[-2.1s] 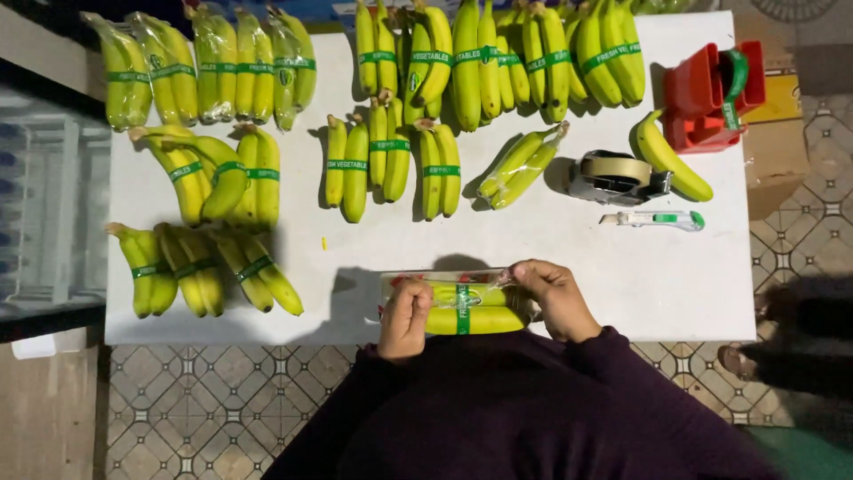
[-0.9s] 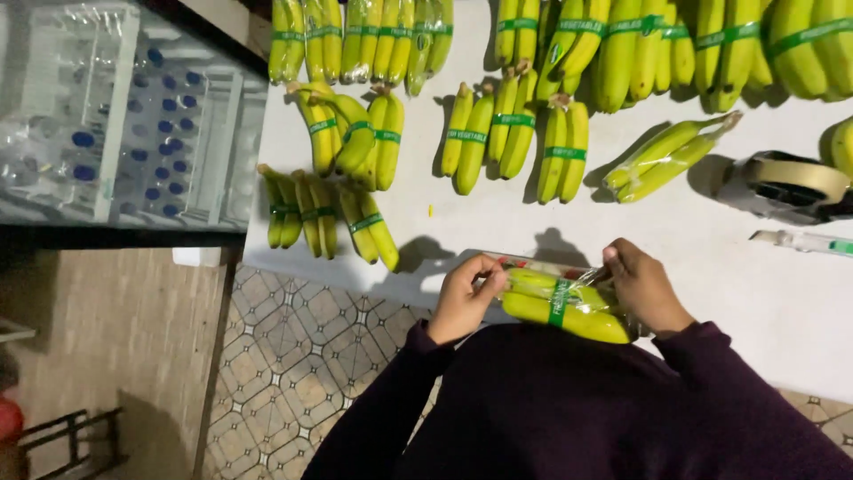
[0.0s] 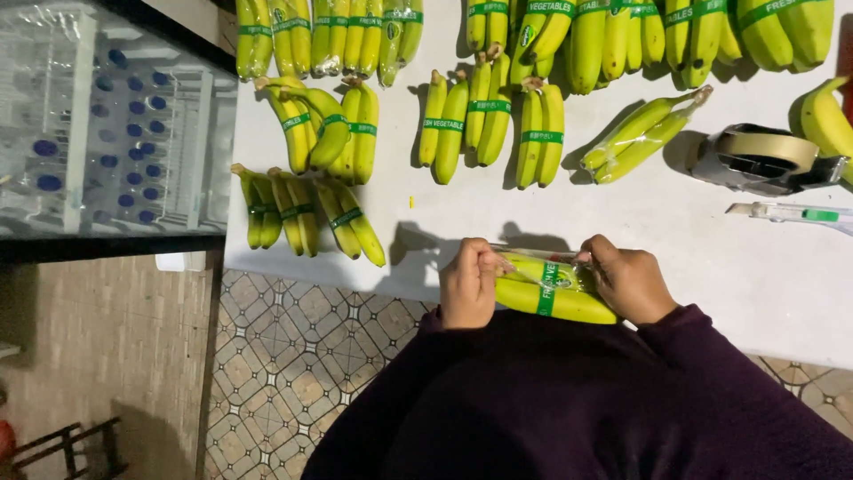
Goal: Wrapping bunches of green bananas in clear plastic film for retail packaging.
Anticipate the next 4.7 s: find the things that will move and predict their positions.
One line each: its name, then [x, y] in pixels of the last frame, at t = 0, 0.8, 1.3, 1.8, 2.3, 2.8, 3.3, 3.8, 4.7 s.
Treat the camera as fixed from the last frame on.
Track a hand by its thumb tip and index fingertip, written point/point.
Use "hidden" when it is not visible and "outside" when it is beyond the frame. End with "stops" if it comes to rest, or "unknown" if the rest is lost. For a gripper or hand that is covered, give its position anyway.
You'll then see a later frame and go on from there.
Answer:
banded bunch of green bananas: [552, 289] [548, 288] [549, 297] [549, 302] [554, 300] [561, 306] [556, 307] [558, 310] [551, 305]
left hand: [491, 254]/[496, 261] [477, 255]/[483, 259] [487, 260]/[488, 271] [541, 267]/[500, 270] [532, 255]/[526, 270] [533, 257]/[527, 271] [530, 266]/[529, 274] [539, 278]/[550, 277] [529, 276]/[543, 261]
right hand: [591, 259]/[590, 255] [598, 210]/[594, 230] [610, 252]/[598, 259] [616, 243]/[610, 257] [626, 248]/[623, 266] [634, 260]/[626, 271] [621, 319]/[613, 295] [623, 324]/[608, 300] [542, 333]/[536, 269]

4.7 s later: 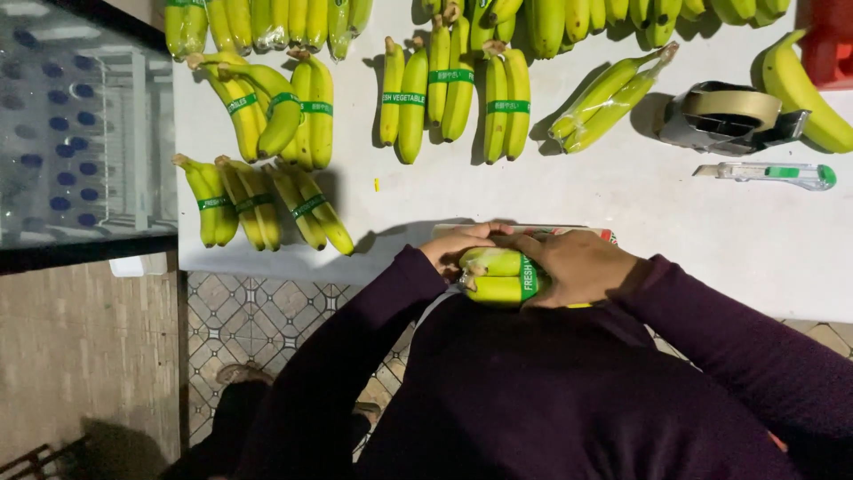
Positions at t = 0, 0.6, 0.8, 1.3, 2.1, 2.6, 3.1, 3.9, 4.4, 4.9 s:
banded bunch of green bananas: [525, 277] [528, 263] [530, 257] [523, 257] [537, 262] [530, 226] [527, 220] [504, 189] [497, 195] [487, 193]
roll of clear plastic film: [533, 236] [533, 236] [533, 236] [533, 236] [533, 236] [533, 236] [542, 264] [497, 238] stops
white and green utility knife: [765, 173] [765, 173] [765, 173] [765, 173] [765, 173] [765, 173] [775, 179] [657, 265] [641, 261] [703, 249]
left hand: [502, 249]/[515, 233] [453, 256]/[449, 257] [442, 240]/[440, 242] [444, 231]/[444, 233] [512, 243]/[554, 226] [506, 262]/[523, 197] [511, 249]/[517, 193] [507, 214]/[513, 190] [510, 230]/[506, 200] [497, 225]/[488, 203]
right hand: [518, 307]/[507, 241] [531, 265]/[532, 285] [537, 268]/[550, 282] [510, 267]/[513, 271] [516, 228]/[516, 244] [592, 242]/[589, 223] [703, 198]/[714, 174] [599, 269]/[613, 251] [562, 254]/[559, 235] [592, 238]/[588, 218]

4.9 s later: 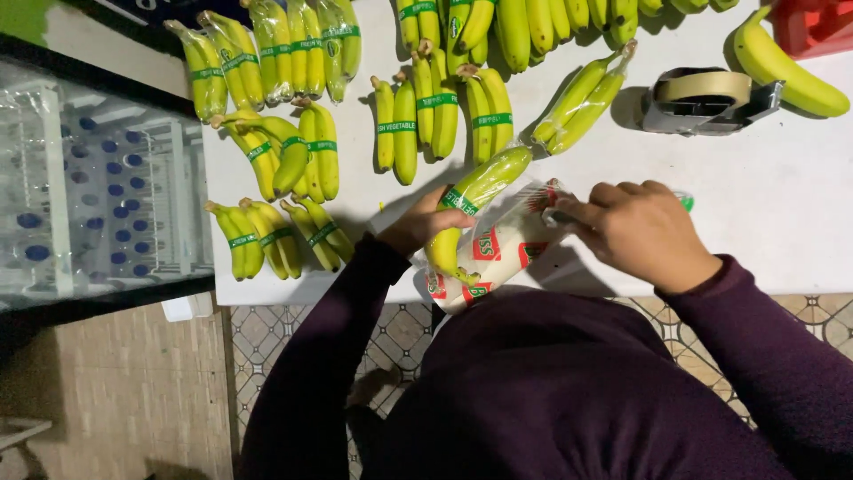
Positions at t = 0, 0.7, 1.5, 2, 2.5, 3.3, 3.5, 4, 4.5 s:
banded bunch of green bananas: [467, 197] [465, 201] [449, 194] [428, 191] [374, 165] [380, 159] [442, 150] [505, 156] [548, 163]
white and green utility knife: [620, 211] [611, 180] [534, 260] [460, 321] [417, 367] [589, 234] [601, 238] [738, 284] [738, 284]
left hand: [477, 225]/[470, 207] [474, 225]/[472, 206] [465, 225]/[457, 203] [439, 225]/[428, 186] [384, 187]/[383, 167] [366, 181]/[402, 169] [445, 178]/[442, 164] [519, 182]/[511, 125] [532, 195]/[524, 115]
right hand: [571, 228]/[565, 210] [574, 195]/[572, 185] [532, 240]/[525, 231] [481, 300]/[477, 288] [453, 319]/[460, 295] [609, 196]/[644, 181] [548, 148]/[517, 176] [547, 142]/[549, 166] [583, 149]/[538, 149]

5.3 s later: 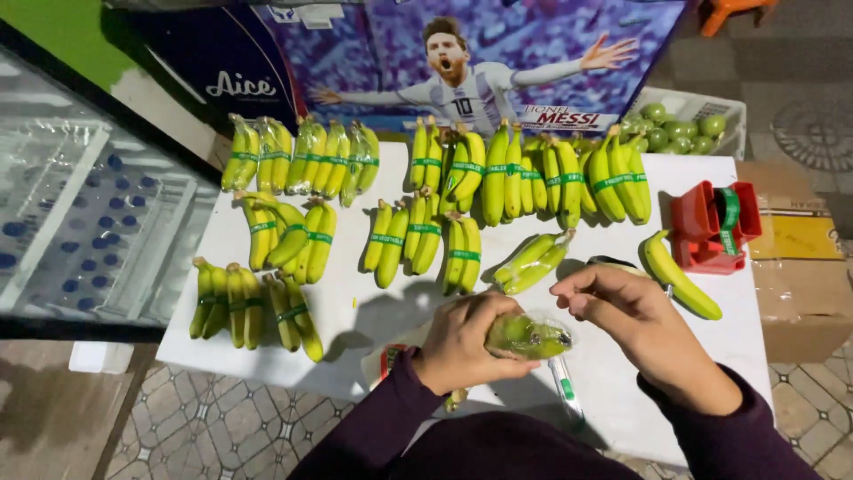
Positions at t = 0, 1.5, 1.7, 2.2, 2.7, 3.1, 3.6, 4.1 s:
banded bunch of green bananas: [514, 339] [514, 326] [510, 324] [494, 320] [501, 319] [497, 342] [522, 300] [498, 316]
left hand: [538, 364]/[515, 312] [520, 350]/[507, 295] [522, 353]/[504, 294] [508, 322]/[510, 265] [536, 313]/[521, 246] [522, 309]/[531, 312] [515, 290]/[554, 342] [514, 349]/[533, 299]
right hand: [572, 301]/[553, 295] [553, 293]/[547, 295] [561, 296]/[554, 296] [534, 282]/[525, 280] [751, 375]/[783, 322] [543, 316]/[498, 285] [560, 338]/[556, 291] [530, 346]/[509, 315]

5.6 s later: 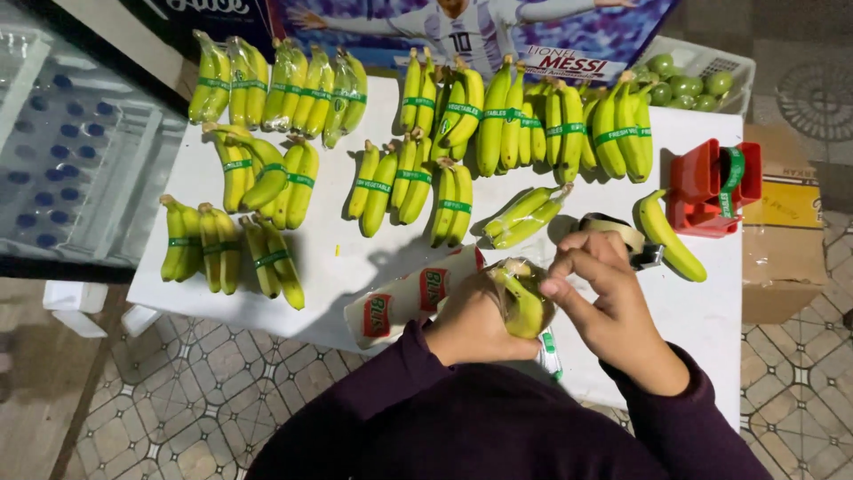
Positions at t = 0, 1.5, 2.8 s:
banded bunch of green bananas: [520, 300] [507, 333] [494, 316]
left hand: [547, 343]/[534, 311] [508, 377]/[509, 301] [500, 346]/[497, 277]
right hand: [543, 282]/[555, 289] [560, 336]/[544, 309] [539, 292]/[530, 301]

